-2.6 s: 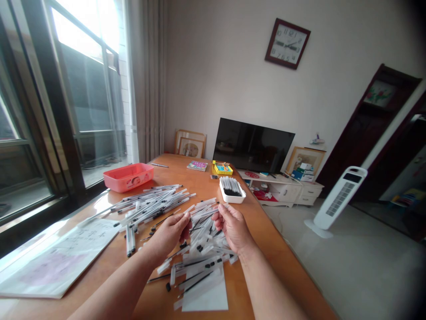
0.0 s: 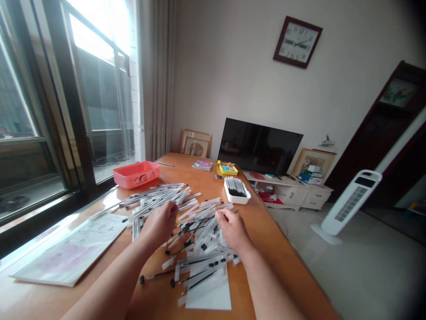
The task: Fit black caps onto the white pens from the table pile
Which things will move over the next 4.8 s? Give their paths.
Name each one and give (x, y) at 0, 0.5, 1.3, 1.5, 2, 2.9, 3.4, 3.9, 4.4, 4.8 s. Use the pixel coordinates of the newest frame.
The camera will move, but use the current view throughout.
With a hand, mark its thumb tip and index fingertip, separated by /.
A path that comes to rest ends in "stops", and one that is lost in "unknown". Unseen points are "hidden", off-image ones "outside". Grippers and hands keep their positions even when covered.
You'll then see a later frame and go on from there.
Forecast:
translucent white pen: (212, 222) (211, 219) (213, 216) (211, 216) (214, 215) (212, 212) stops
left hand: (175, 212)/(176, 214) (208, 226)/(207, 231) (211, 219)/(211, 231) (209, 220)/(205, 229) (203, 215)/(201, 226) (199, 211)/(198, 228) (201, 212)/(198, 227) stops
right hand: (217, 213)/(215, 217) (219, 208)/(218, 213) (225, 209)/(224, 214) (220, 209)/(217, 217) (230, 202)/(229, 212) (230, 202)/(227, 210) (231, 201)/(226, 207) (231, 202)/(227, 208) (231, 202)/(227, 208) (231, 202)/(228, 211)

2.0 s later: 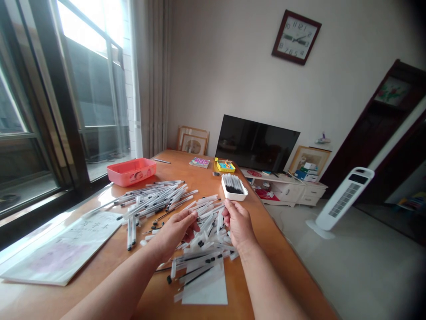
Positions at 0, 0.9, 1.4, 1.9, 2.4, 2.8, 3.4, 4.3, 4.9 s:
translucent white pen: (210, 212) (209, 209) (211, 207) (209, 207) (210, 207) (210, 208) (222, 206) (222, 207) hidden
left hand: (199, 212)/(197, 223) (195, 208)/(195, 225) (197, 209)/(195, 224) (197, 209)/(194, 225) (197, 209)/(195, 224) (199, 211)/(196, 224) (192, 208)/(186, 220) (174, 213)/(174, 217) (168, 213)/(169, 217)
right hand: (227, 199)/(226, 209) (227, 199)/(224, 207) (228, 198)/(223, 204) (228, 199)/(224, 205) (228, 199)/(224, 205) (228, 199)/(225, 208) (236, 196)/(233, 206) (225, 210)/(224, 209) (225, 213)/(221, 212)

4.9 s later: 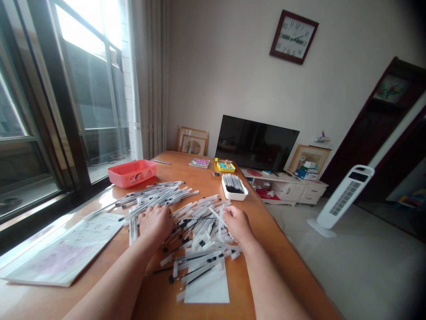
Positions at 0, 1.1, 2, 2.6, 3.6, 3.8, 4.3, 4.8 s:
translucent white pen: (217, 215) (216, 214) (208, 210) (211, 206) stops
left hand: (169, 214)/(170, 218) (209, 219)/(204, 230) (200, 209)/(200, 226) (200, 209)/(196, 221) (193, 207)/(189, 224) (193, 206)/(193, 220) (195, 210)/(191, 225) (195, 209)/(191, 228)
right hand: (225, 212)/(222, 212) (229, 199)/(226, 211) (219, 203)/(213, 212) (229, 198)/(226, 206) (227, 198)/(222, 203) stops

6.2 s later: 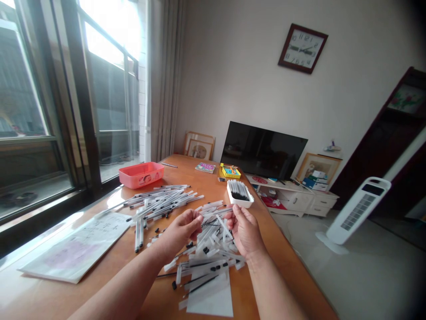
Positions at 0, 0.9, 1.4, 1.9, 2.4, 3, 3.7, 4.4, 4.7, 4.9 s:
translucent white pen: (218, 212) (229, 210) (239, 209) (243, 209) (241, 208) (244, 209) (228, 213) hidden hidden hidden
left hand: (204, 214)/(201, 226) (196, 215)/(191, 229) (180, 218)/(180, 221) (178, 218)/(178, 216) (172, 216)/(173, 223) (167, 217)/(169, 222) (179, 217)/(181, 218) (199, 225)/(200, 224) (212, 226)/(209, 225) (214, 225)/(209, 232)
right hand: (235, 205)/(230, 208) (248, 203)/(243, 209) (256, 202)/(251, 204) (262, 202)/(256, 201) (257, 202)/(251, 205) (261, 204)/(256, 204) (225, 222)/(220, 218) (233, 206)/(229, 214) (229, 206)/(227, 216) (230, 206)/(227, 217)

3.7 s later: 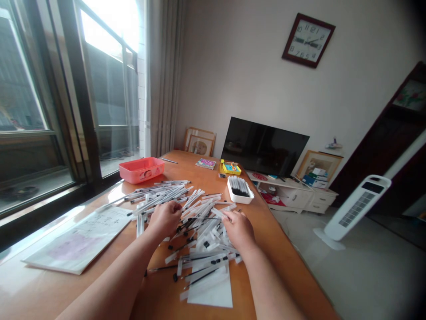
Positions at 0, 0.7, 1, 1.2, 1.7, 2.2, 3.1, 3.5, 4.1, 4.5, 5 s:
translucent white pen: (220, 213) (216, 212) (214, 216) (217, 215) (218, 214) (217, 215) (218, 215) (217, 216) (220, 215) (219, 215) (209, 212)
left hand: (179, 212)/(181, 213) (200, 219)/(200, 219) (212, 221)/(209, 220) (214, 220)/(209, 227) (215, 214)/(211, 229) (211, 216)/(208, 228) (214, 214)/(210, 229) (210, 215)/(207, 229) (217, 215)/(214, 231) (213, 215)/(209, 231) (205, 210)/(207, 224)
right hand: (225, 217)/(220, 213) (234, 201)/(229, 209) (230, 202)/(227, 212) (230, 201)/(227, 212) (231, 201)/(227, 211) (231, 202)/(226, 211) (231, 202)/(227, 211) (231, 203)/(225, 210) (233, 202)/(230, 212) (232, 202)/(229, 213) (233, 203)/(229, 207)

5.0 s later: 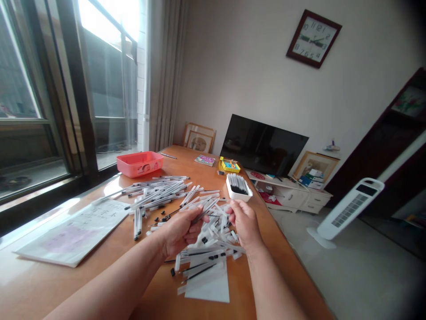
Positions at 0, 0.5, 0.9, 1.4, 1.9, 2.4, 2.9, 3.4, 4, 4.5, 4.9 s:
translucent white pen: (209, 208) (206, 205) (214, 211) (216, 208) (215, 209) (214, 208) (213, 206) (213, 207) (213, 209) (214, 209) (226, 206)
left hand: (205, 206)/(207, 220) (200, 209)/(205, 215) (202, 204)/(207, 218) (207, 207)/(203, 219) (205, 207)/(201, 220) (202, 205)/(197, 216) (202, 202)/(199, 216) (203, 204)/(197, 218) (202, 204)/(198, 220) (201, 204)/(199, 222) (205, 208)/(197, 216)
right hand: (233, 200)/(229, 204) (223, 204)/(219, 207) (231, 198)/(225, 207) (233, 198)/(228, 205) (231, 199)/(227, 204) (230, 198)/(229, 211) (228, 202)/(228, 206) (228, 203)/(229, 205) (228, 203)/(229, 205) (229, 204)/(231, 205) (240, 200)/(242, 203)

